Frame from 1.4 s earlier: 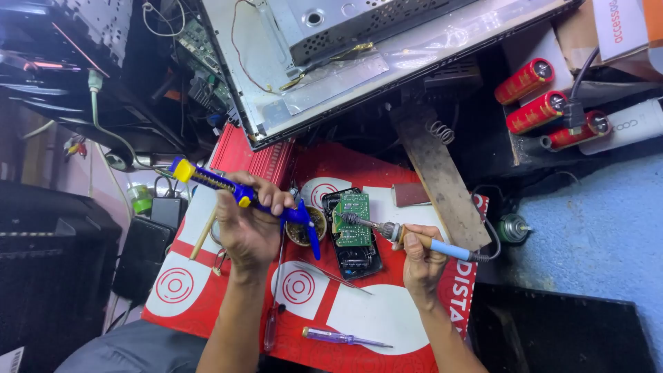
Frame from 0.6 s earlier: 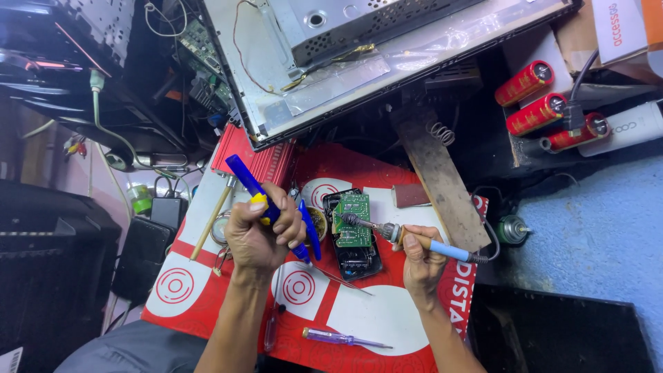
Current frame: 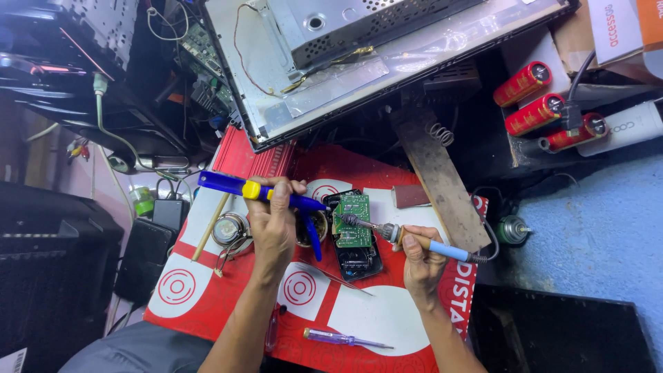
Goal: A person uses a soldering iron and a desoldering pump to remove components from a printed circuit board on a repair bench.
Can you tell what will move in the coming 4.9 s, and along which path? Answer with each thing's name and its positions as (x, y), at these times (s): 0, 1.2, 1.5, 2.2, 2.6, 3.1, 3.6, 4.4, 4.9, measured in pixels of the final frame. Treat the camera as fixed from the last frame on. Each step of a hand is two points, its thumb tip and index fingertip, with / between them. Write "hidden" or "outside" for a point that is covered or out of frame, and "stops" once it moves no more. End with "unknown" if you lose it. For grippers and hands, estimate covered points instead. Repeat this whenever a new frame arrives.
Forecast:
blue and yellow desoldering pump: (265, 193) (267, 193) (268, 192) (272, 193) (273, 195) (272, 198) (275, 198) (287, 213) (287, 213)
left hand: (281, 185)/(270, 182) (284, 184)/(273, 181) (281, 186)/(273, 181) (286, 187)/(279, 182) (288, 190)/(281, 183) (288, 192)/(282, 185) (291, 194)/(287, 188) (311, 209)/(301, 205) (310, 208)/(302, 205)

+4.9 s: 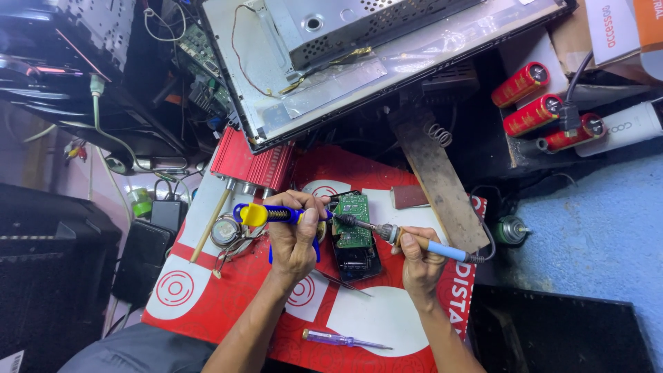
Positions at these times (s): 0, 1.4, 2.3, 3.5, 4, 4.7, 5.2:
blue and yellow desoldering pump: (286, 214) (288, 208) (301, 213) (315, 247) (313, 245) (250, 197) (270, 190)
left hand: (309, 210)/(301, 206) (284, 187)/(308, 187) (326, 215)/(325, 208) (325, 264)/(315, 268) (326, 260)/(316, 265) (269, 193)/(259, 188) (284, 180)/(278, 180)

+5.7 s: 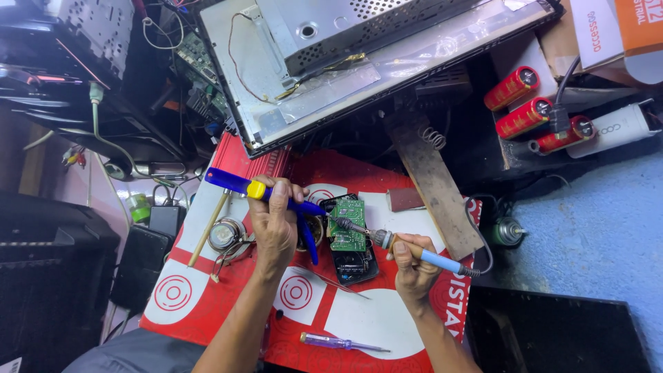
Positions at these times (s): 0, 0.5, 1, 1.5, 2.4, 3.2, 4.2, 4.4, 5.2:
blue and yellow desoldering pump: (267, 193) (270, 194) (277, 196) (280, 195) (278, 218) (290, 216) (300, 231) (305, 232) (308, 250)
soldering iron with light blue handle: (400, 243) (401, 244) (401, 243) (400, 242) (408, 238) (405, 240) (408, 243) (417, 239) (408, 241)
left hand: (281, 184)/(274, 182) (284, 185)/(277, 184) (294, 188)/(287, 187) (300, 190)/(294, 189) (232, 192)/(283, 233) (318, 207)/(320, 209) (323, 239)/(324, 238) (323, 238)/(324, 231) (320, 263)/(309, 266)
right hand: (400, 241)/(398, 236) (401, 241)/(399, 237) (401, 241)/(399, 236) (401, 238)/(398, 234) (415, 233)/(406, 229) (410, 235)/(404, 232) (415, 237)/(409, 233) (424, 236)/(417, 228) (415, 237)/(407, 234)

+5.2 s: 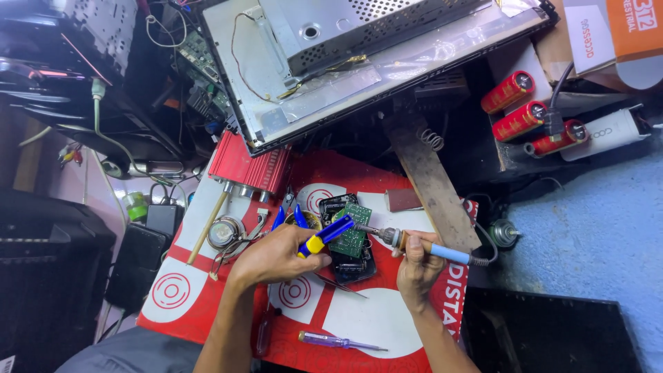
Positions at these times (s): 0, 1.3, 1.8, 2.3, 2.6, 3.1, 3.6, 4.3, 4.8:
blue and yellow desoldering pump: (309, 248) (308, 246) (307, 245) (294, 228) (277, 213) (292, 223) (305, 202) (326, 189) (325, 189)
left hand: (321, 260)/(310, 263) (321, 259)/(311, 262) (323, 257)/(311, 260) (318, 234)/(322, 232) (308, 212)/(312, 207) (319, 229)/(324, 220) (332, 206)/(325, 199) (338, 199)/(333, 194) (336, 199)/(331, 196)

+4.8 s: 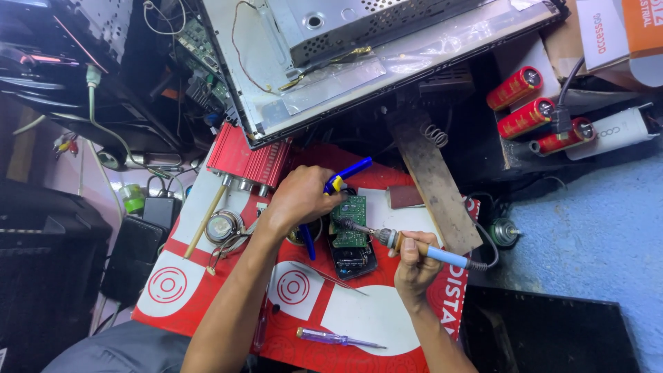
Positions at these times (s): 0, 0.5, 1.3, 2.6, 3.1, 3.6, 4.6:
blue and yellow desoldering pump: (328, 186) (324, 242) (310, 270) (311, 262) stops
left hand: (339, 198)/(334, 194) (331, 264)/(327, 250) (351, 285)/(339, 237) (343, 276)/(339, 235) stops

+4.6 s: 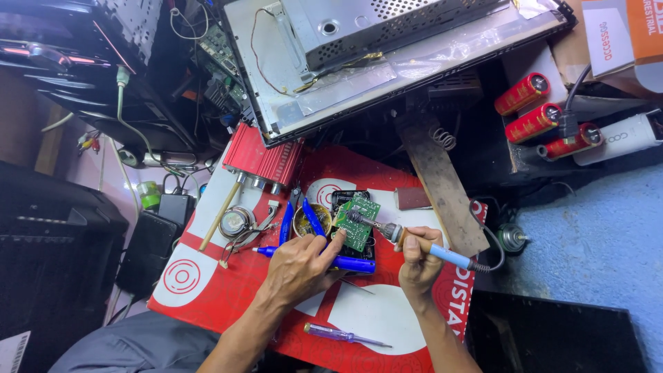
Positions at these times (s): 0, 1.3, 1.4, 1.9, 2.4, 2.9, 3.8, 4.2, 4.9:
blue and yellow desoldering pump: (317, 259) (319, 255) (320, 255) (325, 258) (326, 258) (325, 260) (284, 252) (276, 239) (363, 275)
soldering iron with light blue handle: (410, 238) (410, 242) (411, 242) (417, 240) (422, 238) (421, 237) (423, 238) (426, 238) (435, 223)
left hand: (345, 273)/(345, 234) (341, 263)/(343, 232) (342, 262)/(342, 231) (353, 260)/(342, 231) (358, 262)/(340, 231) (345, 265)/(345, 233) (324, 245)/(298, 219) (301, 232)/(295, 226) (368, 266)/(373, 256)
right hand: (411, 236)/(407, 231) (404, 241)/(410, 231) (404, 241)/(410, 232) (411, 240)/(417, 229) (421, 241)/(424, 228) (427, 238)/(422, 229) (437, 238)/(428, 230) (438, 238)/(429, 229) (444, 227)/(439, 216)

